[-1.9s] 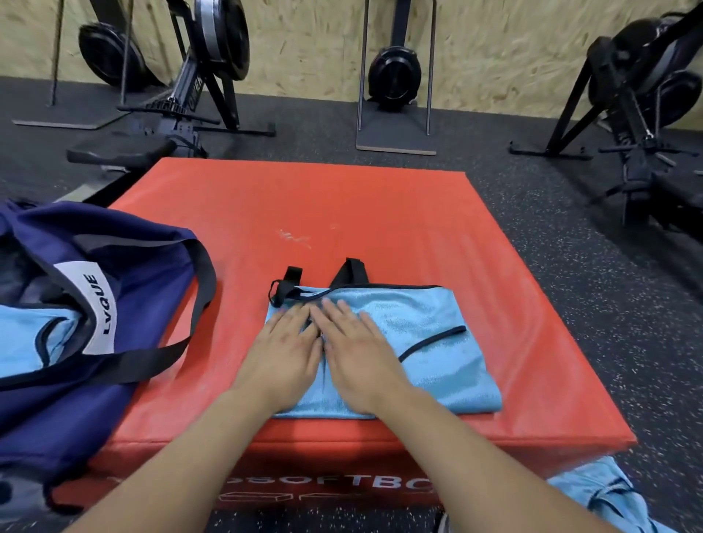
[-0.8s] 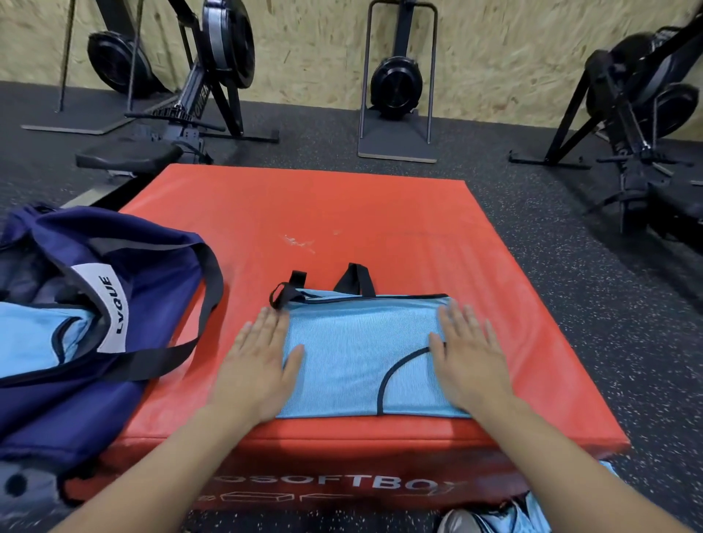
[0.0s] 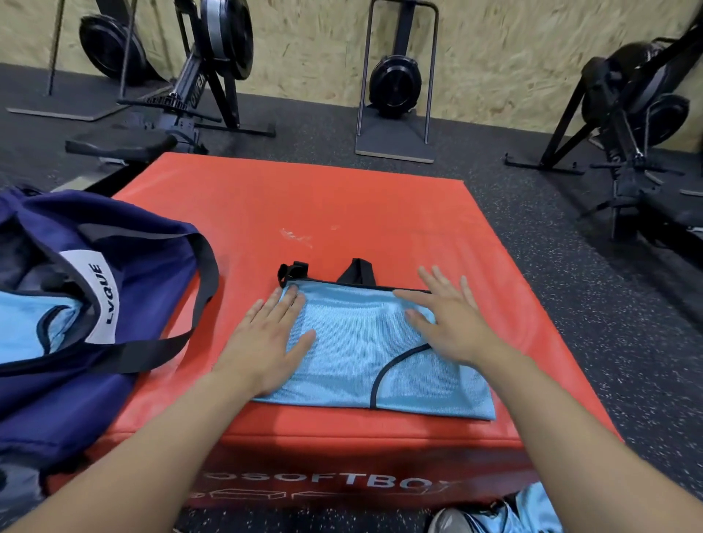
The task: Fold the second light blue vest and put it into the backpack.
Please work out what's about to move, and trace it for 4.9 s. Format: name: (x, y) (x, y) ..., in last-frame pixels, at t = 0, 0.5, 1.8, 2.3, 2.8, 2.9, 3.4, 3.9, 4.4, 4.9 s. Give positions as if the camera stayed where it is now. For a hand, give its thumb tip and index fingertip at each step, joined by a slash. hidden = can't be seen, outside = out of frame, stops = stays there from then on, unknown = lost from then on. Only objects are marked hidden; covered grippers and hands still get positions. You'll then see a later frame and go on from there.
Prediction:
light blue vest with black trim: (371, 347) (375, 328) (421, 348) (421, 348) (421, 367) (424, 379) (403, 358) stops
left hand: (311, 332)/(300, 288) (306, 320)/(309, 289) (340, 459)/(354, 419) (360, 456)/(365, 417) (344, 402)/(385, 417) (336, 398)/(374, 410) (354, 334)/(365, 305) (345, 345)/(352, 308) (447, 374)/(436, 327) (444, 374)/(432, 327)
right hand: (408, 309)/(394, 288) (398, 305)/(387, 281) (528, 492)/(493, 440) (501, 453)/(473, 427) (500, 445)/(499, 435) (509, 435)/(518, 434) (455, 332)/(440, 305) (455, 333)/(439, 308) (446, 310)/(438, 295) (464, 299)/(470, 287)

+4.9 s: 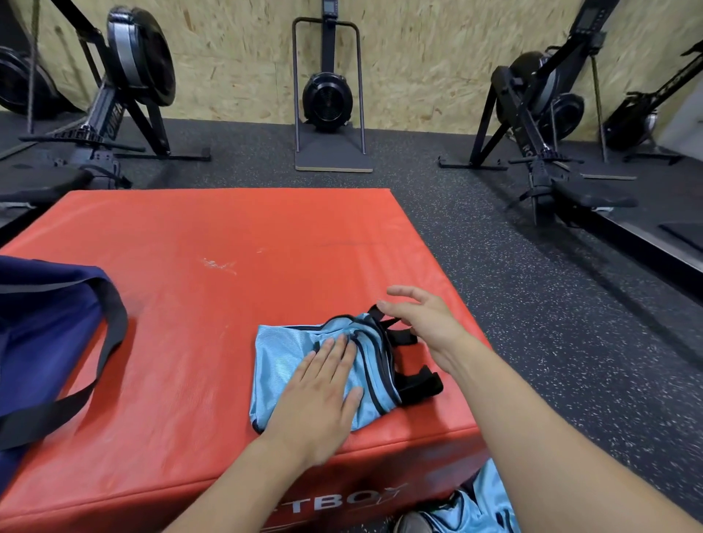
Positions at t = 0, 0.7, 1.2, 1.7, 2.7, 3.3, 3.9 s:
light blue vest with black trim: (327, 371) (339, 369) (328, 365) (334, 342) (314, 384) (327, 392) (336, 394)
left hand: (359, 385)/(352, 338) (326, 376)/(319, 342) (299, 357)/(301, 310) (274, 362)/(287, 321) (241, 525)/(258, 468) (283, 454)/(306, 425) (287, 399)/(307, 392)
right hand: (378, 307)/(385, 293) (343, 353)/(348, 321) (320, 355)/(337, 318) (320, 350)/(317, 315) (366, 499)/(337, 460) (389, 421)/(381, 405) (381, 395)/(374, 385)

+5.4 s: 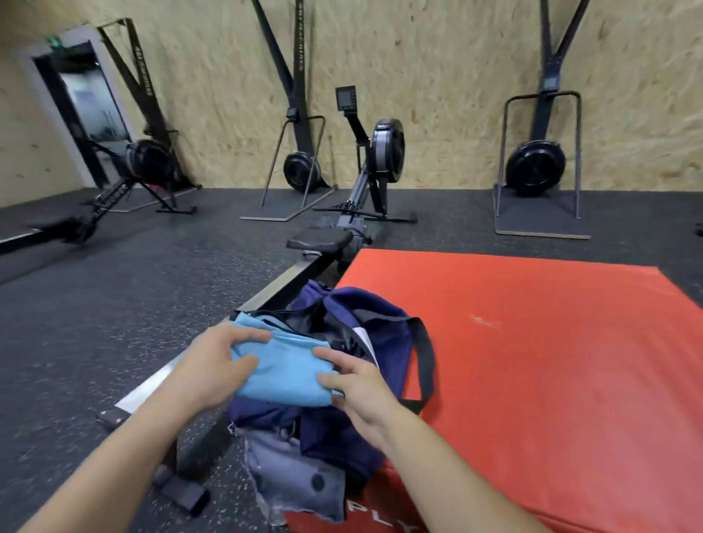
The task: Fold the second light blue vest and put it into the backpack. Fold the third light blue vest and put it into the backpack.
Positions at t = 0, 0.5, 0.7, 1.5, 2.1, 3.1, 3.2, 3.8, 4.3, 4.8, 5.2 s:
light blue vest with black trim: (283, 363) (329, 328) (330, 339) (321, 349) (329, 349) (345, 351) (343, 349) (335, 349) (342, 342) stops
left hand: (248, 361)/(274, 338) (296, 326)/(317, 309) (295, 346)/(321, 323) (320, 352)/(309, 339) (321, 348)/(326, 330) (327, 351)/(327, 340) (325, 351)/(329, 330) (322, 349)/(325, 327) (329, 361)/(326, 323) (645, 496)/(616, 401) outside
right hand: (318, 385)/(312, 357) (352, 333)/(342, 316) (349, 341)/(350, 323) (332, 352)/(339, 332) (330, 350)/(337, 333) (364, 344)/(367, 332) (354, 342)/(362, 322) (334, 356)/(349, 332) (347, 365)/(357, 322) (655, 497)/(656, 415) outside

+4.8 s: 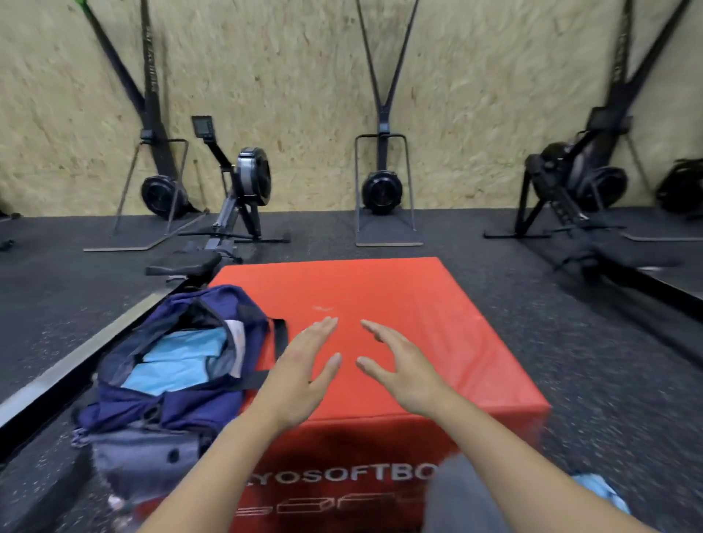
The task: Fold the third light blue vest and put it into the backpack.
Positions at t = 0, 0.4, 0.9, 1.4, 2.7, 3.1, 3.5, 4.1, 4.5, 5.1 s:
light blue vest with black trim: hidden outside outside outside (546, 352) (449, 265) (401, 233) (395, 250) (396, 244) (341, 256)
left hand: (340, 357)/(337, 318) (513, 437)/(507, 396) (581, 491)/(569, 461) (592, 511)/(589, 484) (589, 268)/(601, 203) (409, 169)/(431, 156) (376, 85)/(371, 94) (257, 146)/(283, 142) (195, 112)/(207, 106) (343, 14)/(351, 22)
right hand: (357, 363)/(362, 323) (542, 456)/(542, 413) outside outside (642, 210)/(621, 174) (600, 86)/(570, 59) (546, 44)/(536, 2) (558, 35)/(560, 41) (599, 80)/(592, 89) (350, 40)/(341, 44)

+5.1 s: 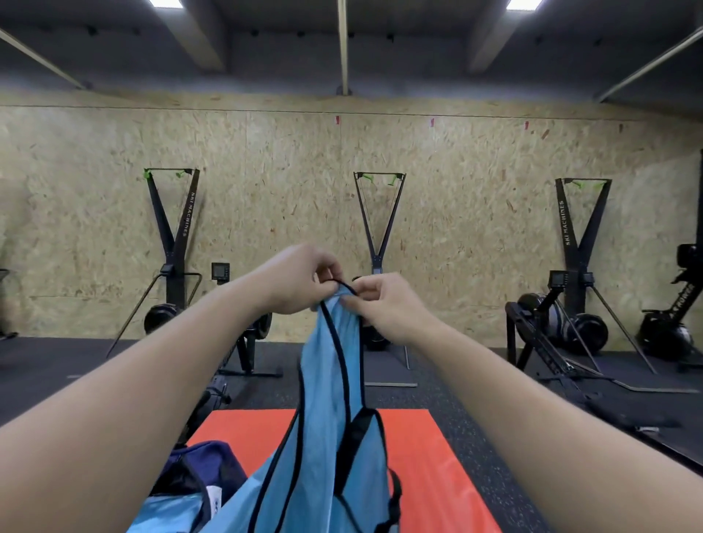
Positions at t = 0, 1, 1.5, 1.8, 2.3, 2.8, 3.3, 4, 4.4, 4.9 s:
light blue vest with black trim: (327, 434) (335, 437) (348, 422) (350, 431) (332, 448) (340, 441) (343, 433) (351, 445) (360, 456) (340, 470)
left hand: (337, 286)/(341, 291) (358, 302)/(338, 299) (336, 281)/(335, 286) (338, 286)/(345, 294) (337, 306)/(340, 313) (337, 306)/(346, 316) (353, 302)/(350, 315) (317, 392)/(323, 389) (261, 378)/(277, 375) (266, 293)/(255, 289)
right hand: (340, 298)/(335, 299) (343, 306)/(346, 297) (382, 290)/(370, 282) (368, 315)/(362, 306) (352, 335)/(349, 340) (370, 326)/(355, 330) (372, 319)/(353, 319) (417, 288)/(413, 278) (457, 282)/(452, 273) (476, 299)/(458, 295)

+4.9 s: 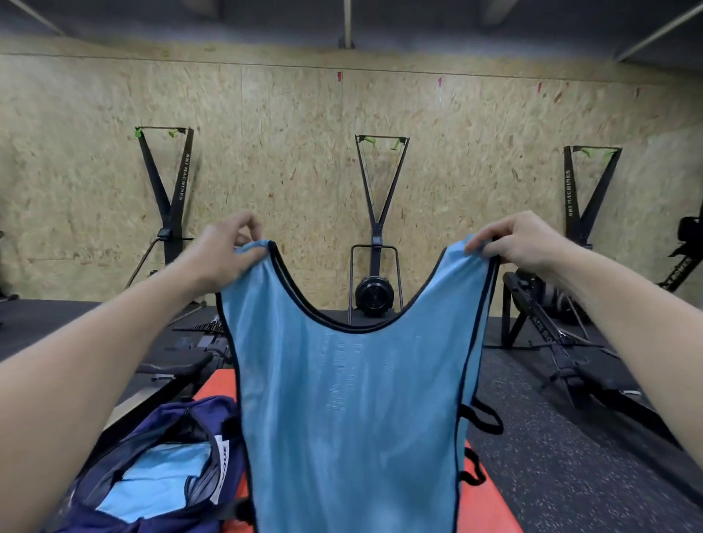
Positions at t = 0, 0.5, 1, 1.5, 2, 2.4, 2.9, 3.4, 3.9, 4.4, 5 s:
light blue vest with black trim: (354, 412) (328, 500) (364, 521) (371, 460) (354, 454) (350, 467) stops
left hand: (272, 249)/(260, 245) (233, 254)/(239, 265) (248, 301)/(257, 311) (295, 348)/(312, 355) (298, 368)/(312, 368) (303, 421)/(302, 409) (314, 411)/(312, 399) (309, 416)/(309, 408) (313, 418)/(312, 406) stops
right hand: (485, 259)/(467, 255) (484, 276)/(465, 274) (509, 291)/(479, 300) (451, 339)/(428, 340) (409, 369)/(393, 368) (396, 418)/(399, 409) (354, 407)/(355, 396) (395, 413)/(403, 406) (383, 417)/(389, 406) (365, 433)/(371, 417) (382, 442)/(389, 425)

